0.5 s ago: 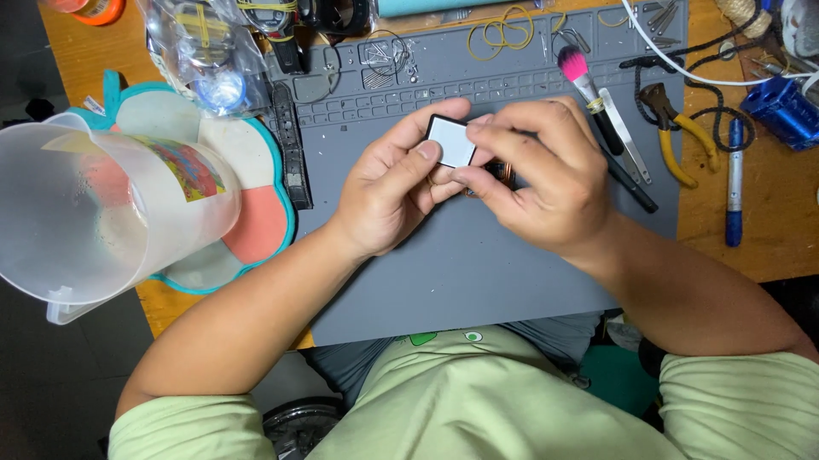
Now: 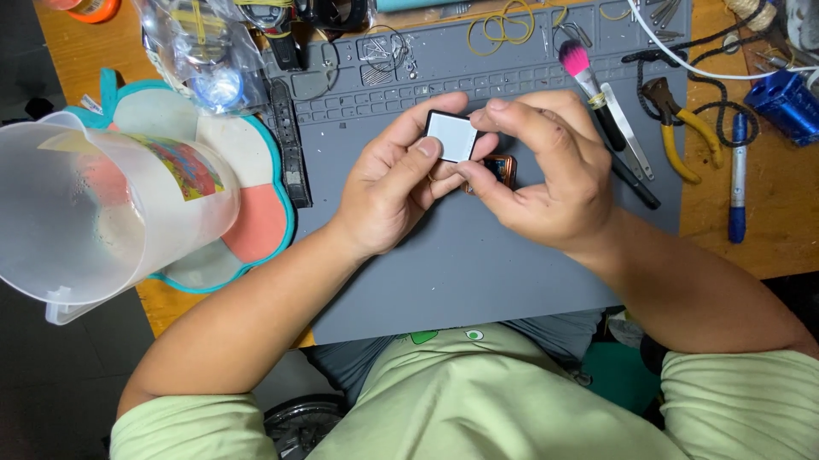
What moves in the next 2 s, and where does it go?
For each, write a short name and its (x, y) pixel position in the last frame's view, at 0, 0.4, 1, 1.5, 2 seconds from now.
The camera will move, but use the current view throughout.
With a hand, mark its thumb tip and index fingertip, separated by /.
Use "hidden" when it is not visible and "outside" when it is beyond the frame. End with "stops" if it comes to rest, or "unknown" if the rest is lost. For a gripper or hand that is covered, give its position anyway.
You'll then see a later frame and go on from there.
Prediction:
small square white panel with black frame: (450, 137) (451, 136) (459, 143) (472, 154) (476, 158)
left hand: (434, 143)/(459, 101) (436, 143)/(461, 105) (442, 147)/(469, 102) (465, 174)/(475, 129) (465, 180)/(477, 136)
right hand: (463, 152)/(496, 109) (456, 153)/(469, 147) (454, 159)/(475, 152) (473, 170)/(492, 160) (480, 177)/(495, 165)

